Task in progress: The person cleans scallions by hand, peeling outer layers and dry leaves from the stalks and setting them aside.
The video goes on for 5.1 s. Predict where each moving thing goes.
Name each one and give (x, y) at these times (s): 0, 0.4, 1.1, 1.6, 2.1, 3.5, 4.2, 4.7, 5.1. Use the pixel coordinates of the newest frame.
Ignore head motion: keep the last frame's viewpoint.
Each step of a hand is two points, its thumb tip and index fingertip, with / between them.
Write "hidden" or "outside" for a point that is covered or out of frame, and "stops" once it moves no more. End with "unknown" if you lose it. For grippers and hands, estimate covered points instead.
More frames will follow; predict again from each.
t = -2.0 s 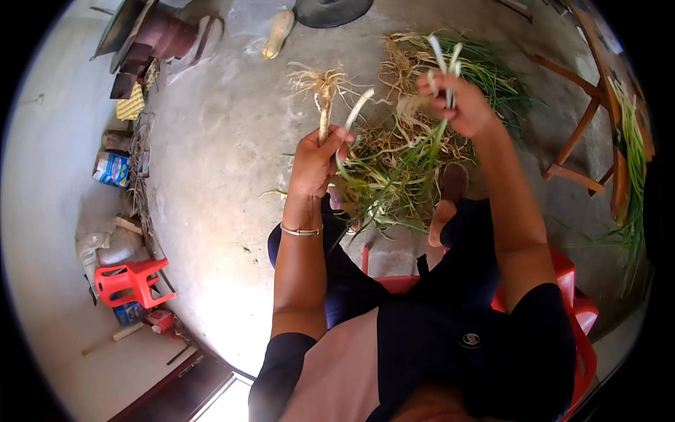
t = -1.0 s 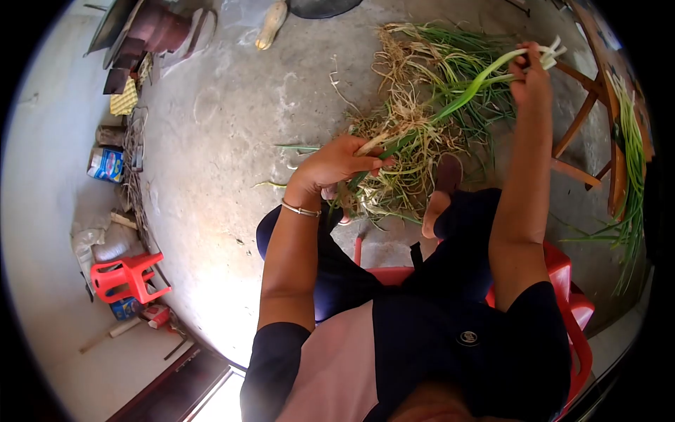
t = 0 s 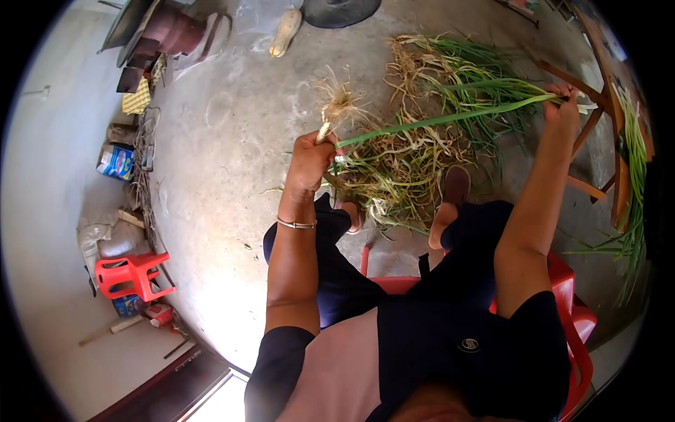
bunch of peeled scallions: (557, 98) (520, 80) (412, 104) (467, 79) (465, 82) (406, 113) (446, 87) (398, 132) (431, 93)
thick scallion: (321, 138) (327, 128) (381, 142) (471, 140) (440, 129) (381, 130) (390, 128) (371, 146) (381, 130)
thin scallion with roots: hidden hidden hidden (322, 113) (373, 122) (360, 124) (355, 126) (351, 128) (347, 130)
left hand: (335, 147)/(342, 144) (342, 136)/(340, 113) (367, 125)/(375, 124) (325, 116)/(333, 114) (376, 132)/(383, 121) (384, 138)/(380, 131) (374, 147)/(374, 137) (377, 155)/(377, 146) (361, 149)/(360, 143)
right hand: (575, 91)/(567, 88) (512, 62)/(506, 57) (386, 112)/(391, 109) (454, 72)/(448, 76) (448, 69)/(443, 71) (387, 130)/(392, 129) (432, 95)/(432, 89) (386, 146)/(384, 135) (418, 101)/(423, 98)

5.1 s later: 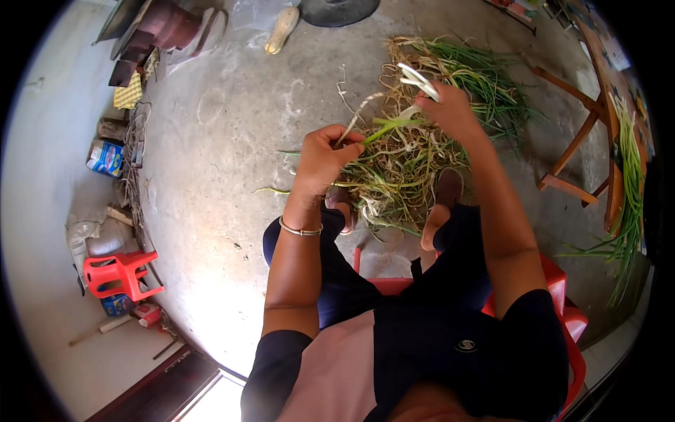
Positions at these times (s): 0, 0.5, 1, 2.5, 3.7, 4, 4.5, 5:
bunch of peeled scallions: (432, 95) (403, 125) (400, 117) (395, 126) (424, 121) (399, 130) stops
thick scallion: (382, 130) (371, 140) (359, 119) (345, 116) (320, 118) (322, 112) (318, 118) (302, 114)
thin scallion with roots: (348, 129) (351, 127) (330, 110) (346, 103) (285, 98) (296, 94) (331, 104) (306, 101)
left hand: (362, 149)/(361, 143) (362, 144)/(364, 141) (359, 125)/(354, 107) (357, 116)/(356, 120) (301, 106)/(306, 107) (313, 104)/(321, 106) (344, 111)/(355, 113) (314, 106)/(333, 112)
right hand: (419, 102)/(423, 99) (396, 147)/(387, 126) (378, 132)/(380, 125) (376, 139)/(379, 127) (417, 137)/(413, 118) (386, 151)/(383, 124) (373, 144)/(374, 133) (379, 141)/(380, 135)

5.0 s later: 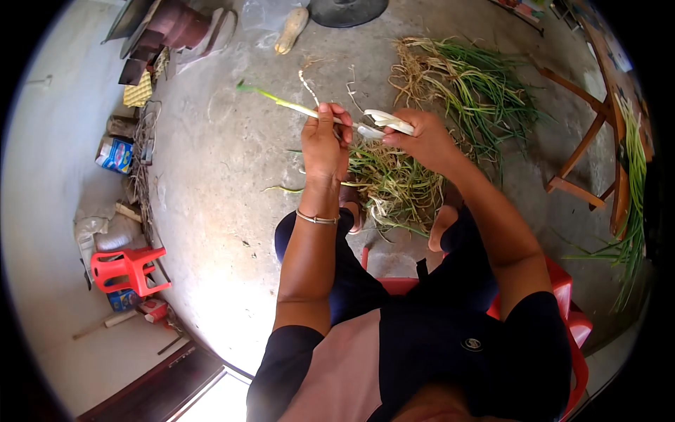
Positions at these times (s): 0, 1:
bunch of peeled scallions: (403, 127) (418, 129)
right hand: (387, 141)/(388, 134) (407, 137)/(402, 123)

